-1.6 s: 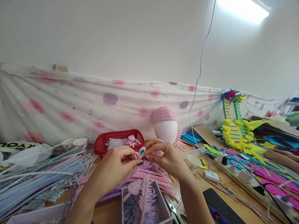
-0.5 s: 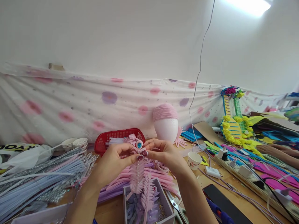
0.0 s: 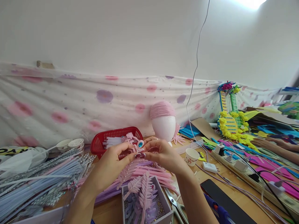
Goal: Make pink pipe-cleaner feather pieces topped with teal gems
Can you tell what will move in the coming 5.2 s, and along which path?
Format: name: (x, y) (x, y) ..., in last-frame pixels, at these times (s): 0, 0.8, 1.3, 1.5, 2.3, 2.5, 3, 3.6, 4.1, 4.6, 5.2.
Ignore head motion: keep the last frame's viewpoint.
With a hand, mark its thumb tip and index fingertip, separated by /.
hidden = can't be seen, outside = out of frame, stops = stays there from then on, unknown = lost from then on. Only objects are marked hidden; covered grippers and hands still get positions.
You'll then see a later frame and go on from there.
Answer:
pink pipe-cleaner feather with teal gem: (135, 158) (139, 163) (137, 162) (135, 163) (134, 168) (132, 167) (137, 153) (143, 152) (138, 152) (131, 167) (130, 162)
left hand: (137, 153)/(137, 156) (143, 152)/(141, 150) (140, 149)/(137, 150) (139, 151)/(136, 153) (140, 152)/(141, 144) (139, 152)/(140, 144) (139, 151)/(139, 147) (146, 146)/(142, 142) (141, 147)/(138, 146) (138, 155)/(138, 147) (138, 156)/(139, 149)
right hand: (138, 156)/(141, 155) (140, 147)/(142, 149) (140, 149)/(142, 149) (139, 154)/(143, 152) (143, 151)/(148, 153) (143, 151)/(148, 152) (144, 147)/(146, 148) (146, 139)/(147, 142) (142, 142)/(144, 145) (138, 149)/(140, 153) (137, 153)/(141, 155)

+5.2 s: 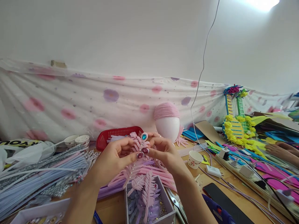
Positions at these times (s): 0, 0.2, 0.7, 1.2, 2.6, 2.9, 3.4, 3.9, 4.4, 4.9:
pink pipe-cleaner feather with teal gem: (136, 159) (138, 157) (141, 153) (140, 154) (143, 149) (142, 145) (143, 147) (143, 146) (142, 146) (143, 148)
left hand: (144, 154)/(145, 147) (143, 150)/(144, 143) (145, 146)/(143, 141) (145, 148)/(143, 142) (146, 154)/(145, 149) (146, 148)/(145, 144) (152, 145)/(146, 140) (150, 148)/(147, 140) (149, 148)/(147, 141) (150, 151)/(146, 145)
right hand: (144, 150)/(147, 153) (143, 146)/(146, 149) (146, 141)/(147, 144) (144, 151)/(146, 148) (148, 150)/(153, 152) (148, 143)/(151, 146) (148, 139)/(149, 144) (150, 141)/(148, 141) (151, 145)/(149, 143) (155, 148)/(150, 147)

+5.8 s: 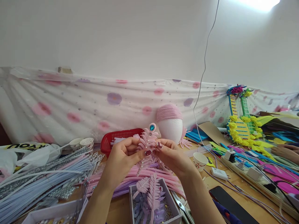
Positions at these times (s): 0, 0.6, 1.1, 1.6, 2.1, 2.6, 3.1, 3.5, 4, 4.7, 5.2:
pink pipe-cleaner feather with teal gem: (147, 146) (156, 148) (153, 145) (153, 143) (153, 143) (154, 152) (151, 143) (150, 142) (152, 148) (156, 148) (154, 140)
left hand: (152, 153)/(147, 145) (160, 151)/(157, 146) (157, 149)/(155, 143) (155, 150)/(151, 143) (153, 152)/(151, 143) (150, 158)/(153, 152) (151, 148)/(148, 141) (154, 149)/(150, 142) (153, 154)/(149, 149) (156, 153)/(151, 144) (156, 144)/(147, 136)
right hand: (156, 146)/(152, 147) (158, 149)/(162, 149) (161, 143)/(157, 146) (159, 144)/(156, 147) (156, 151)/(156, 150) (154, 160)/(149, 156) (153, 151)/(154, 149) (153, 142)/(153, 145) (160, 158)/(158, 155) (167, 156)/(161, 156) (164, 148)/(155, 144)

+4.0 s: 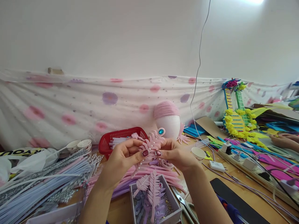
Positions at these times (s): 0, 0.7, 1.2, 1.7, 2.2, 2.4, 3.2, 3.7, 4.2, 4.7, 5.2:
pink pipe-cleaner feather with teal gem: (149, 147) (153, 147) (150, 139) (147, 138) (149, 138) (150, 138) (150, 146) (151, 138) (150, 136) (150, 135) (149, 134)
left hand: (150, 152)/(146, 147) (153, 151)/(148, 143) (153, 142)/(144, 135) (149, 142)/(142, 137) (151, 146)/(142, 140) (151, 145)/(142, 139) (148, 149)/(146, 145) (148, 143)/(143, 140) (150, 141)/(145, 139) (148, 140)/(144, 139) (145, 139)/(141, 139)
right hand: (157, 156)/(155, 153) (163, 154)/(158, 153) (160, 146)/(152, 142) (158, 147)/(151, 142) (153, 146)/(151, 145) (154, 148)/(151, 146) (156, 155)/(153, 154) (155, 151)/(151, 147) (155, 148)/(151, 146) (156, 147)/(151, 143) (149, 146)/(146, 145)

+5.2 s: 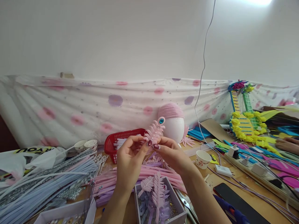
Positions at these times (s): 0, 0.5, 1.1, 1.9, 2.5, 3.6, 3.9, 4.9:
left hand: (151, 141)/(146, 140) (151, 143)/(150, 145) (152, 146)/(145, 145) (149, 144)/(144, 142) (147, 142)/(142, 140) (150, 146)/(144, 140) (152, 149)/(145, 141) (158, 150)/(146, 139)
right hand: (154, 147)/(152, 146) (155, 149)/(151, 146) (155, 156)/(153, 153) (157, 156)/(150, 149) (151, 149)/(149, 148) (153, 146)/(153, 148) (153, 148)/(153, 151) (160, 152)/(158, 150)

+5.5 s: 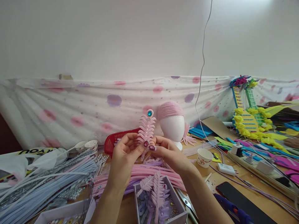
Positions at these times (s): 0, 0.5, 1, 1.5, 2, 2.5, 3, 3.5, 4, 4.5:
pink pipe-cleaner feather with teal gem: (147, 132) (151, 136) (151, 134) (149, 132) (146, 131) (149, 132) (148, 134) (139, 134) (137, 133) (141, 134)
left hand: (148, 142)/(139, 137) (152, 145)/(142, 139) (146, 144)/(139, 138) (146, 142)/(140, 137) (143, 141)/(135, 136) (146, 141)/(138, 137) (149, 150)/(142, 141) (150, 147)/(147, 142) (150, 145)/(145, 138) (151, 150)/(148, 137)
right hand: (150, 148)/(153, 150) (150, 152)/(155, 157) (152, 157)/(148, 161) (150, 155)/(146, 156) (151, 147)/(153, 150) (149, 150)/(150, 161) (154, 152)/(153, 160) (152, 144)/(152, 153) (155, 141)/(155, 152) (154, 134)/(155, 146)

